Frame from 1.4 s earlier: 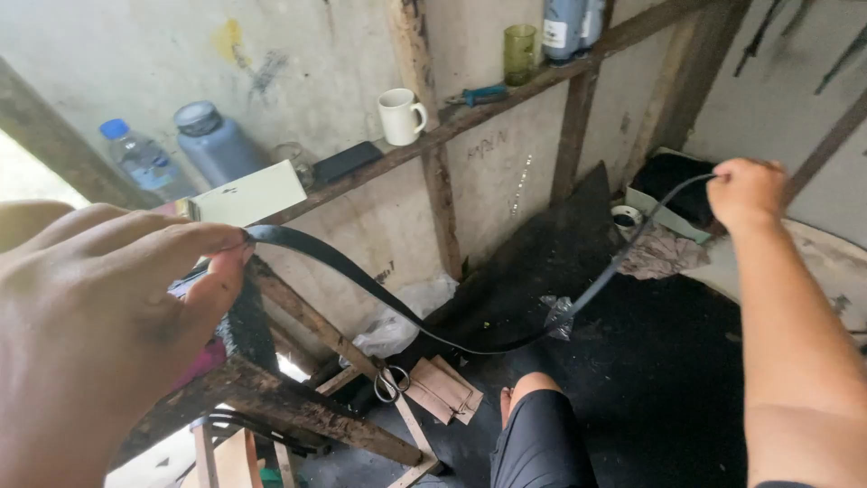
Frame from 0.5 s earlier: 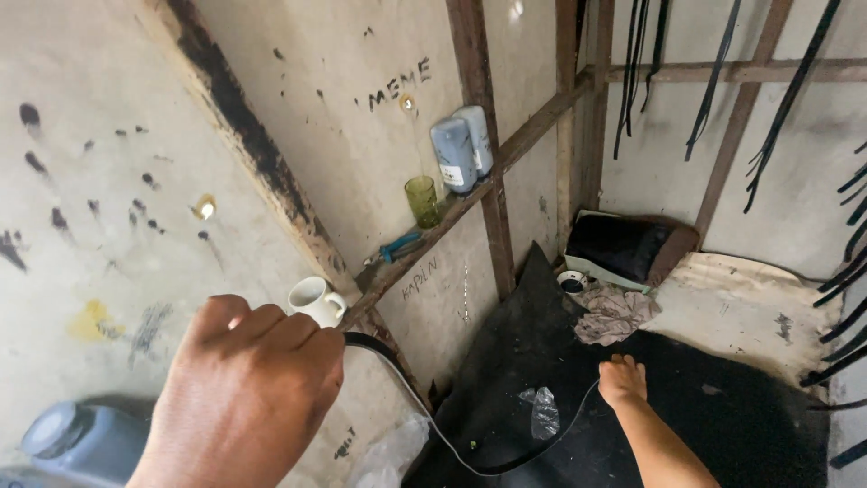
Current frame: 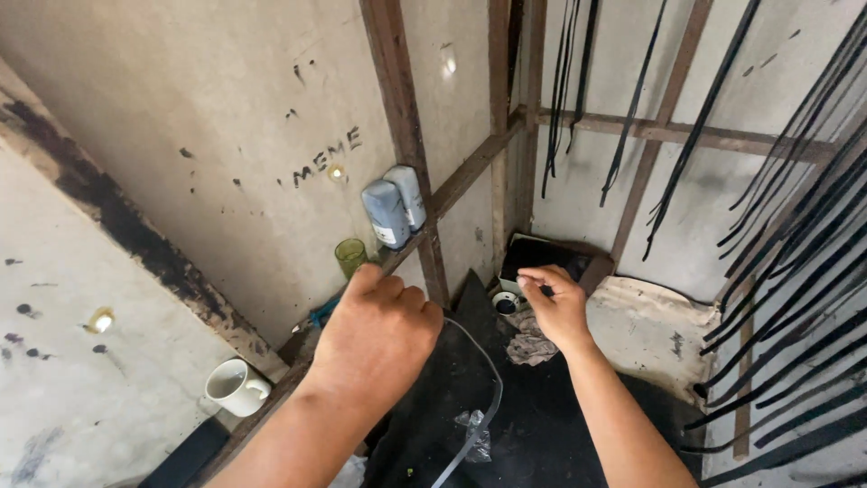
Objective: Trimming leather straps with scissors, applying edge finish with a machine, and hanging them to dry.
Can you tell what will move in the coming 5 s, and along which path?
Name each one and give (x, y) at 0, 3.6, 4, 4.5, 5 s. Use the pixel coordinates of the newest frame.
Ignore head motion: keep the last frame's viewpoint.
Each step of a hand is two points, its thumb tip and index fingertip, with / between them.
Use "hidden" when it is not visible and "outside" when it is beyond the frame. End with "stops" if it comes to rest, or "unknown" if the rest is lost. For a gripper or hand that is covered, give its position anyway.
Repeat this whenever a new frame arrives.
black leather strap: (496, 393) outside outside outside outside
left hand: (402, 326)/(409, 334) (537, 59)/(538, 51) outside outside outside
right hand: (522, 282)/(520, 272) outside outside outside outside

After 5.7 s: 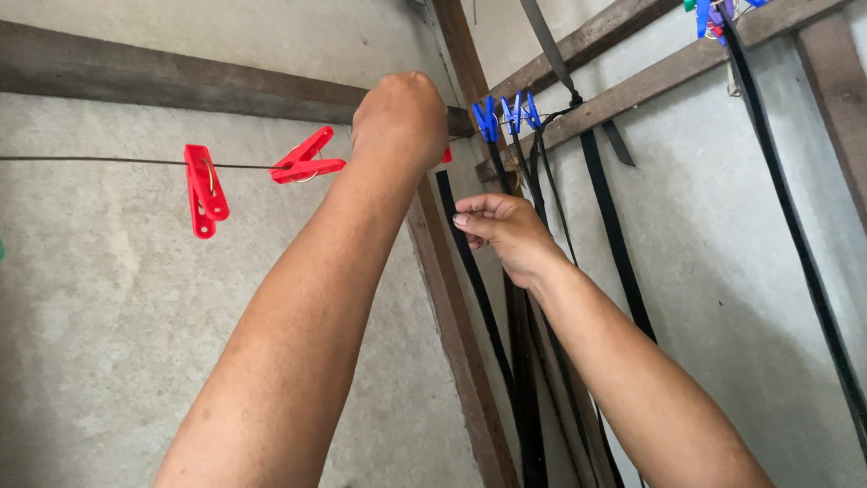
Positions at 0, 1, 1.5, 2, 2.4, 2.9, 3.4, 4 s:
black leather strap: (489, 319) (495, 318) (486, 330) (506, 336) (519, 329) (517, 331) (515, 337) (528, 350)
red clothespin: (444, 149) (441, 149) (444, 151) (452, 148) (461, 148) (465, 149) (461, 148) (467, 115)
left hand: (412, 145)/(413, 105) (436, 121)/(419, 126) (442, 121)/(419, 123) (447, 116)/(429, 122) (450, 116)/(438, 120) (460, 113)/(437, 110) (457, 113)/(435, 123) (427, 132)/(438, 119)
right hand: (458, 222)/(455, 208) (452, 209)/(450, 195) (467, 240)/(460, 230) (488, 264)/(482, 251) (496, 255)/(491, 244) (509, 263)/(498, 256) (507, 273)/(495, 263) (529, 306)/(514, 293)

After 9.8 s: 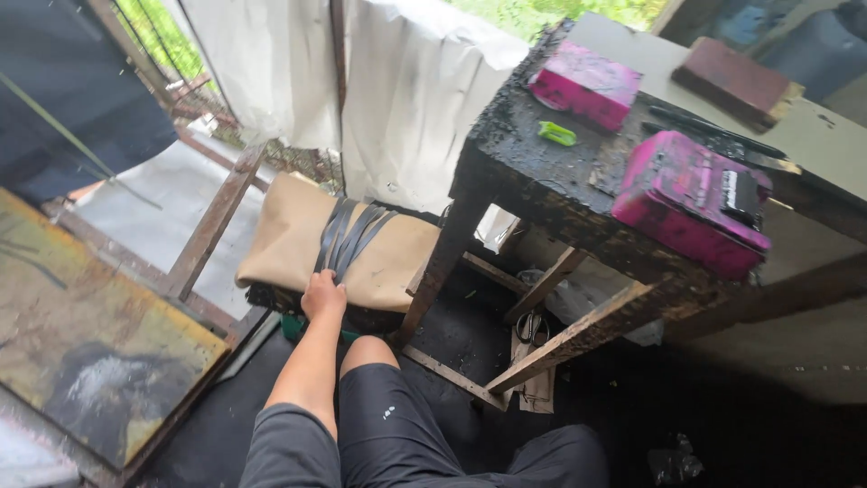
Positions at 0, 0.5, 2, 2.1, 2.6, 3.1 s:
black leather strap: (335, 244) (343, 270) (476, 311) (495, 315) (505, 315) (505, 345)
left hand: (341, 285)/(332, 277) (340, 288)/(339, 287) (385, 237)/(375, 223) (384, 240)/(374, 229) (381, 247)/(377, 238) (363, 310)/(320, 310)

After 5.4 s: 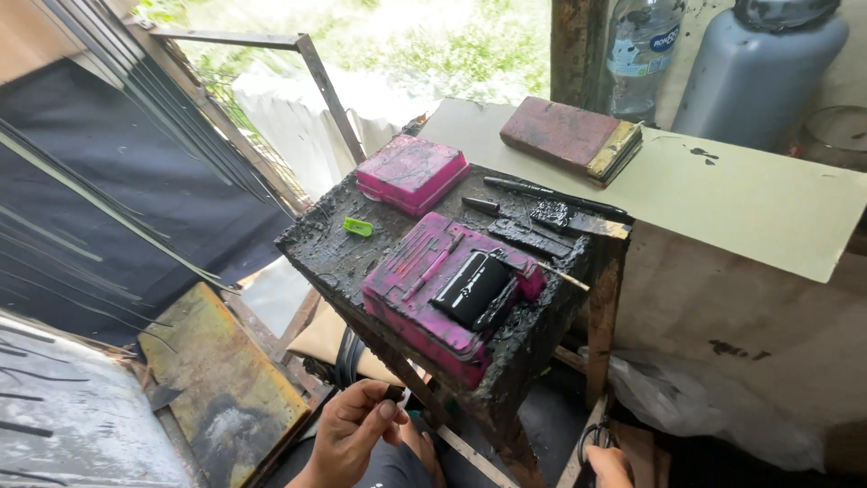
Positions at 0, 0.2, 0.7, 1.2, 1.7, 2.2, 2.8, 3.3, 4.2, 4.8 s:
black leather strap: (394, 394) (398, 410) (270, 459) outside outside (235, 487) (229, 479) (224, 473) (210, 470) (368, 481)
black-handled scissors: hidden (626, 464) outside outside outside outside outside outside outside outside
left hand: (387, 405)/(392, 393) (395, 420)/(409, 414) (401, 452)/(419, 442) outside/(408, 478) outside/(417, 480) (397, 486)/(417, 468) (382, 480)/(407, 461) (372, 485)/(399, 462) (361, 483)/(392, 466) outside/(384, 477)

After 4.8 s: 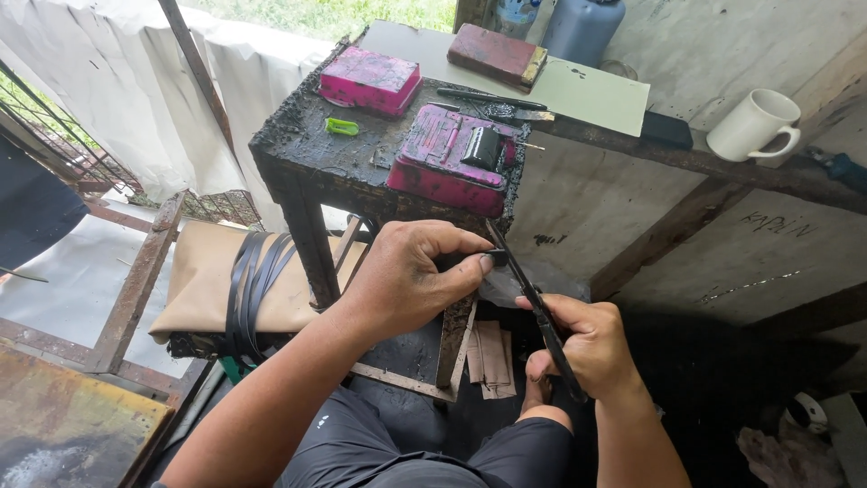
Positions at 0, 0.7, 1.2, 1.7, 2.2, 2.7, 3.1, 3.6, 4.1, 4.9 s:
black leather strap: (490, 255) (439, 308) (438, 300) (438, 291) (437, 280) (438, 253) (335, 145) outside outside outside
black-handled scissors: (536, 305) (518, 338) (476, 323) (475, 310) (479, 319) stops
left hand: (488, 257)/(495, 254) (429, 325)/(432, 315) unknown
right hand: (529, 368)/(525, 301) (508, 353)/(515, 363) (475, 329)/(482, 332) (467, 321)/(476, 316) (584, 272)/(579, 262) (491, 254)/(484, 259) (615, 79)/(607, 74) (561, 99)/(550, 96) (503, 117)/(505, 98) (490, 127)/(501, 113)

